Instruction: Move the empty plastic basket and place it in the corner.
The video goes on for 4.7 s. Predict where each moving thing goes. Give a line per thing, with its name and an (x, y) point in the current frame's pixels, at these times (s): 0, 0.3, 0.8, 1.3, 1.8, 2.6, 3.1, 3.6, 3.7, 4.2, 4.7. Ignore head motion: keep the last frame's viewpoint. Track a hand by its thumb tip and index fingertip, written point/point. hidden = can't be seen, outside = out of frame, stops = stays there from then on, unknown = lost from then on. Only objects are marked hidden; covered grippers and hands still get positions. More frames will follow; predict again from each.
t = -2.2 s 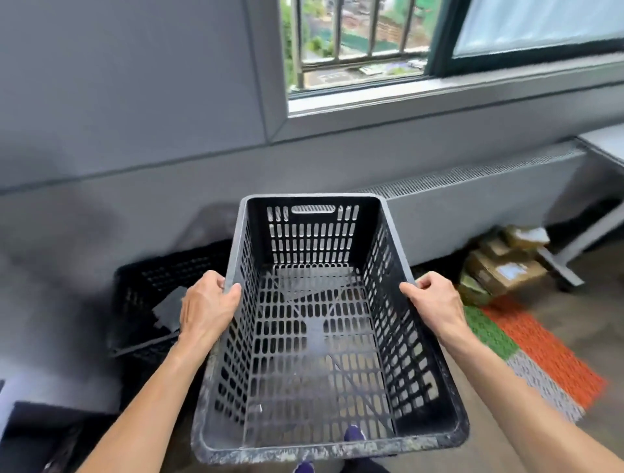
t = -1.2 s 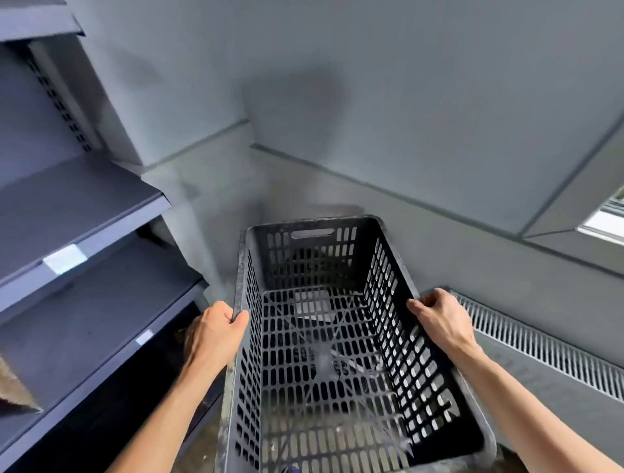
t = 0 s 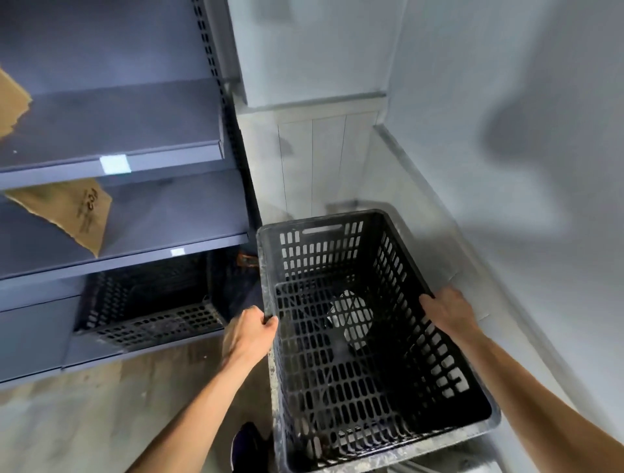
black plastic basket with rounded rim: (353, 336) (368, 334) (371, 323) (371, 323) (368, 327) (349, 317) (343, 313) (342, 319) (341, 319) (345, 307) (347, 305)
left hand: (273, 314)/(259, 331) (288, 314)/(276, 329) (291, 307)/(282, 318) (293, 317)/(285, 326) (298, 320)/(284, 322) (296, 319)/(297, 302) (286, 322)/(296, 304) (289, 323)/(300, 301) (289, 324)/(300, 303) (288, 318)/(295, 309) (297, 314)/(301, 306)
right hand: (425, 298)/(432, 310) (427, 299)/(438, 313) (429, 286)/(442, 300) (432, 292)/(445, 303) (424, 306)/(430, 294) (364, 333)/(375, 318) (296, 362)/(300, 377) (302, 394)/(310, 388) (304, 395)/(313, 389) (305, 386)/(311, 370) (320, 384)/(325, 379)

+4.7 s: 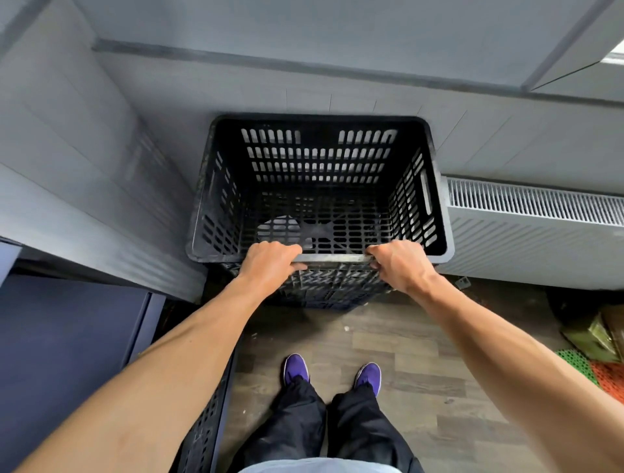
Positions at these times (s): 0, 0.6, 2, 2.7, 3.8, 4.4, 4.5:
left hand: (304, 259)/(294, 253) (276, 265)/(263, 259) (253, 256)/(239, 242) (263, 252)/(250, 244) (261, 266)/(244, 258) (255, 264)/(240, 255) (254, 262)/(241, 254)
right hand: (377, 260)/(373, 255) (368, 278)/(367, 261) (382, 265)/(385, 255) (386, 264)/(390, 255) (370, 270)/(377, 262) (363, 272)/(371, 265) (363, 271)/(368, 263)

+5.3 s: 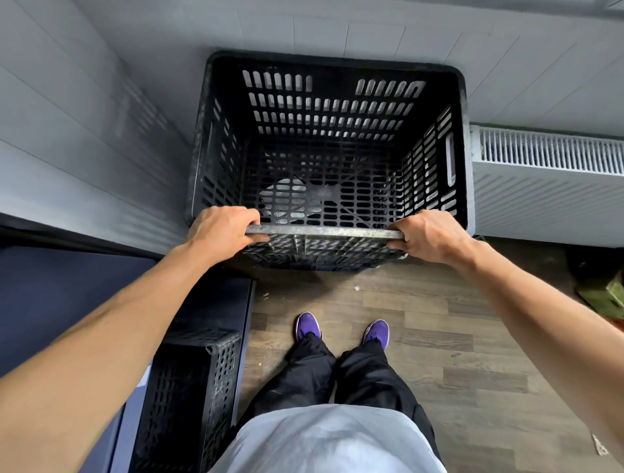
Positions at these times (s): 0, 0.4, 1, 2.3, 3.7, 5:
black plastic basket with rounded rim: (330, 161) (326, 165) (330, 190) (319, 187) (325, 181) (323, 181)

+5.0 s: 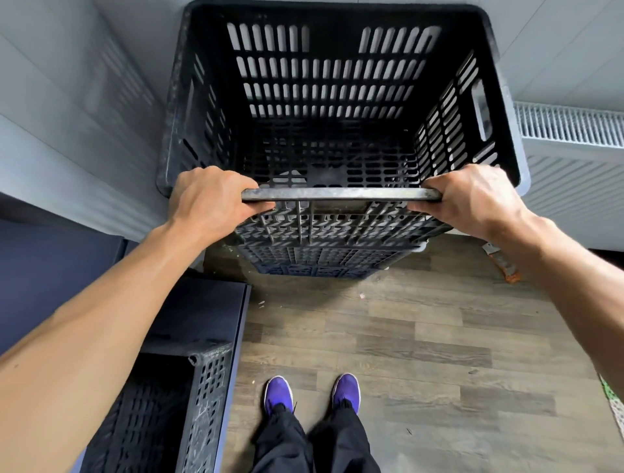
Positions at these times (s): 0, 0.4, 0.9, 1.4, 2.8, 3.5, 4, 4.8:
black plastic basket with rounded rim: (336, 132) (345, 132) (346, 119) (340, 132) (339, 128) (332, 132) (333, 130) (344, 119)
left hand: (276, 199)/(254, 193) (286, 197)/(264, 185) (281, 184)/(254, 174) (277, 201)/(254, 196) (286, 197)/(251, 201) (279, 199)/(248, 201) (283, 208)/(271, 179) (193, 117)/(180, 50)
right hand: (406, 204)/(429, 199) (412, 210)/(440, 211) (415, 195)/(438, 192) (407, 207)/(432, 206) (401, 199)/(432, 202) (397, 205)/(424, 208) (387, 224)/(407, 209) (486, 118)/(465, 95)

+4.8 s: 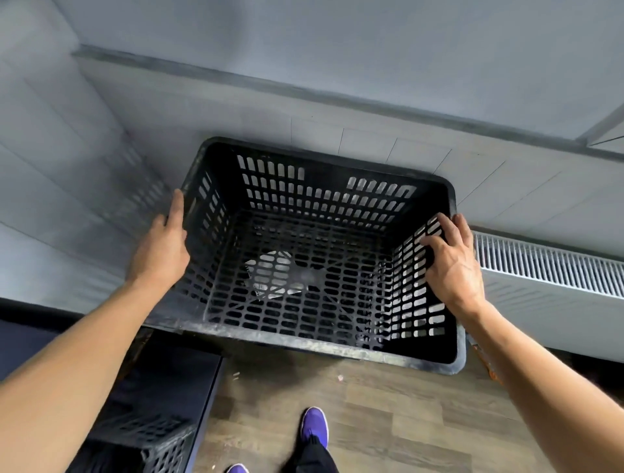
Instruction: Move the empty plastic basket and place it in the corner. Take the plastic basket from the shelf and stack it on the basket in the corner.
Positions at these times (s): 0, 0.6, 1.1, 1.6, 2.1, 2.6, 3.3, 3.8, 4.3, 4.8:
black plastic basket with rounded rim: (314, 256) (304, 267) (276, 310) (273, 325) (291, 443) stops
black plastic basket with round emblem: (132, 449) (132, 449) (132, 449) (132, 449) (132, 449) (132, 449) outside outside outside outside
left hand: (179, 241)/(176, 191) (194, 238)/(173, 194) (213, 314)/(192, 275) (195, 368)/(181, 319) outside/(171, 461) outside outside outside outside outside
right hand: (443, 266)/(426, 240) (424, 272)/(419, 257) (343, 334)/(359, 365) (315, 355)/(334, 327) (257, 456)/(247, 416) outside outside outside outside outside

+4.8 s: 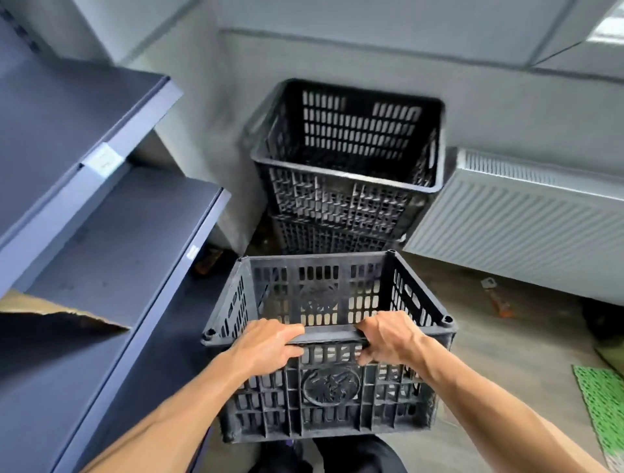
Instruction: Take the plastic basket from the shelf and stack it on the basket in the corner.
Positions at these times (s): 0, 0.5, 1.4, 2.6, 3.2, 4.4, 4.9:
black plastic basket with round emblem: (327, 341) (291, 398) (320, 312) (380, 33) (360, 37) (350, 44) (350, 44)
left hand: (304, 344)/(301, 333) (282, 357)/(264, 348) (239, 309)/(239, 267) (335, 72)/(321, 59) (334, 49)/(321, 43) (311, 53)/(293, 53) (313, 47)/(299, 55)
right hand: (358, 361)/(368, 338) (361, 384)/(371, 372) (407, 358)/(430, 331) (423, 96)/(428, 75) (393, 66)/(407, 52) (397, 75)/(423, 73) (392, 66)/(427, 74)

